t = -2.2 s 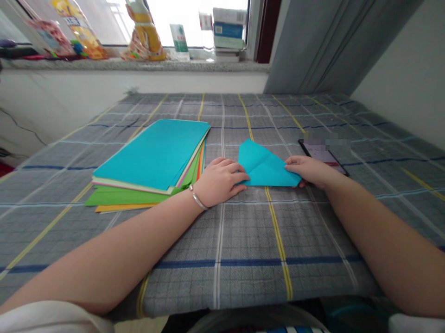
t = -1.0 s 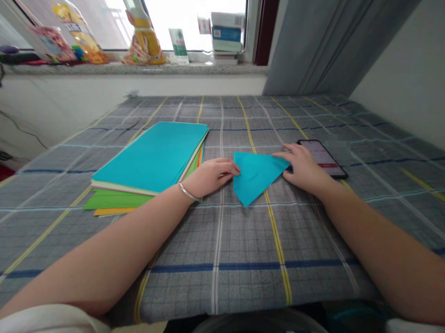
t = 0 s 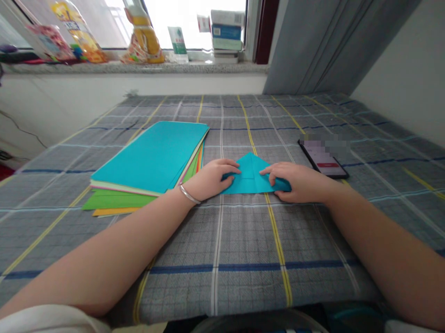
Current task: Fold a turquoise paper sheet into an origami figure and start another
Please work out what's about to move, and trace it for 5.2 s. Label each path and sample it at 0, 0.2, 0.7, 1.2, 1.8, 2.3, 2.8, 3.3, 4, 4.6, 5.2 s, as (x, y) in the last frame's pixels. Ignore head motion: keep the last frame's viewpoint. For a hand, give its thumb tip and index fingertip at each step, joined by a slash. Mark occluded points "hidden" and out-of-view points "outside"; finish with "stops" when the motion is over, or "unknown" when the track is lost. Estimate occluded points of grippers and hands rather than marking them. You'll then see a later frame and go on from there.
folded turquoise paper sheet: (253, 179) (254, 178) (255, 177) (256, 180) (255, 179) (256, 180) stops
left hand: (233, 178)/(242, 175) (243, 188)/(245, 176) (246, 193)/(246, 180) (241, 179)/(234, 175) (239, 175)/(233, 174) (245, 176)/(248, 169) (251, 173)/(252, 164) (257, 176)/(257, 162) (262, 177)/(255, 163) (262, 176)/(261, 163) (257, 173)/(260, 162)
right hand: (280, 192)/(273, 189) (274, 194)/(266, 186) (277, 183)/(270, 185) (277, 173)/(275, 172) (268, 172)/(272, 172) (268, 172)/(272, 172) (268, 172)/(272, 171) (268, 172)/(272, 171) (288, 173)/(282, 165) (279, 169)/(275, 160) (265, 179)/(262, 172)

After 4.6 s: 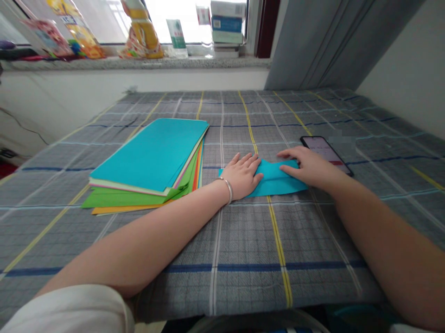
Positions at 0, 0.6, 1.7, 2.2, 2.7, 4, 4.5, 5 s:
folded turquoise paper sheet: (263, 179) (260, 180) (262, 177) (261, 178) (258, 176) (258, 178) (258, 177) (264, 154)
left hand: (263, 174)/(261, 160) (258, 171)/(261, 160) (262, 177)/(260, 159) (259, 179)/(257, 154) (239, 181)/(239, 152) (248, 173)/(247, 155) (238, 171)/(239, 157) (262, 184)/(263, 160)
right hand: (281, 167)/(276, 157) (265, 178)/(262, 170) (264, 180)/(266, 167) (277, 179)/(267, 153) (286, 180)/(273, 154) (273, 170)/(276, 164) (271, 172)/(276, 170) (274, 157)/(273, 158)

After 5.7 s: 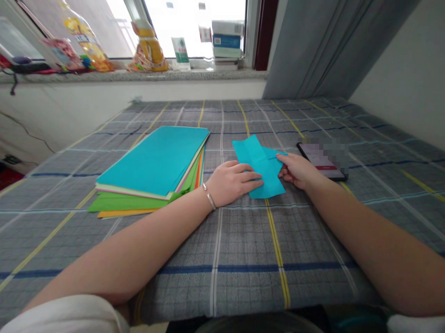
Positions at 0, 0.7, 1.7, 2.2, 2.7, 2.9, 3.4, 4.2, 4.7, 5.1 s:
folded turquoise paper sheet: (261, 166) (259, 152) (260, 153) (255, 171) (255, 177) (254, 178) (253, 178) (252, 170) stops
left hand: (256, 187)/(263, 183) (250, 179)/(257, 162) (231, 154)/(230, 152) (231, 164)/(229, 152) (229, 170)/(232, 155) (244, 176)/(251, 166) (247, 196)/(256, 177) (242, 176)/(234, 179) (238, 171)/(234, 173) (238, 171)/(233, 172)
right hand: (275, 156)/(279, 162) (273, 164)/(270, 162) (280, 154)/(282, 155) (276, 166)/(275, 159) (277, 171)/(273, 166) (264, 176)/(254, 167) (263, 192)/(254, 186) (269, 177)/(266, 177) (268, 170)/(269, 171) (267, 171)/(270, 172)

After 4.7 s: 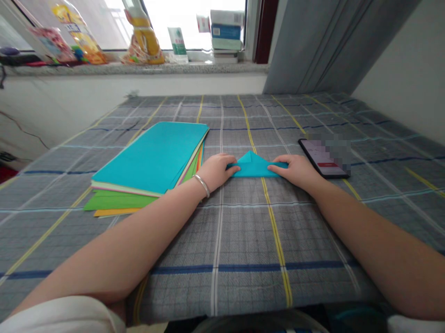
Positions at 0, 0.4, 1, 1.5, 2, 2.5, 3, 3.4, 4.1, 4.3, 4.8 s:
left hand: (239, 168)/(234, 171) (238, 168)/(233, 169) (252, 171)/(251, 162) (249, 167)/(247, 164) (249, 167)/(251, 163) (255, 176)/(260, 162) (254, 183)/(268, 172) (256, 186)/(269, 173) (257, 186)/(270, 174) (257, 187)/(270, 175) (256, 178)/(261, 162)
right hand: (269, 167)/(270, 168) (268, 168)/(270, 169) (258, 172)/(262, 165) (261, 167)/(263, 168) (260, 168)/(263, 168) (279, 168)/(277, 166) (280, 169)/(284, 169) (283, 174)/(294, 176) (293, 175)/(298, 179) (286, 155)/(286, 156) (262, 168)/(265, 163)

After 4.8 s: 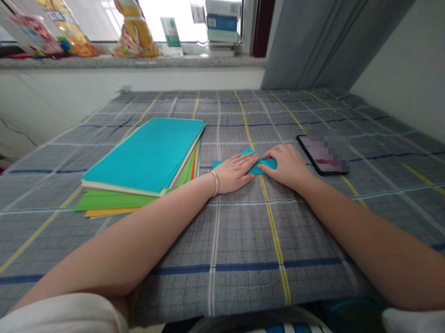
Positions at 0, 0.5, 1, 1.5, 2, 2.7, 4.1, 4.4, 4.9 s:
left hand: (254, 176)/(259, 159) (252, 170)/(256, 158) (260, 169)/(260, 156) (264, 170)/(262, 155) (265, 171)/(264, 156) unknown
right hand: (259, 165)/(263, 160) (262, 165)/(265, 166) (262, 167)/(265, 166) (265, 170)/(268, 163) (269, 167)/(267, 161) (278, 174)/(276, 162) (259, 169)/(263, 171) (257, 173)/(264, 173) (257, 173)/(266, 173)

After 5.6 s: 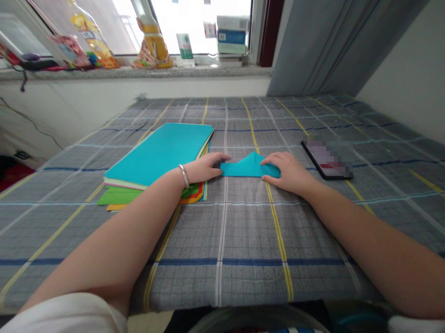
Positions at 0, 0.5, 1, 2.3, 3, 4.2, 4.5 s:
folded turquoise paper sheet: (252, 167) (257, 165) (257, 165) (262, 172) (263, 167) stops
left hand: (221, 171)/(231, 160) (234, 175)/(231, 172) (231, 169)/(228, 167) (229, 178)/(235, 179) (235, 179)/(227, 182) (237, 178)/(229, 177) (239, 177)/(246, 176)
right hand: (263, 178)/(261, 166) (272, 172)/(268, 167) (271, 168)/(271, 166) (259, 187)/(259, 188) (253, 171)/(257, 173) stops

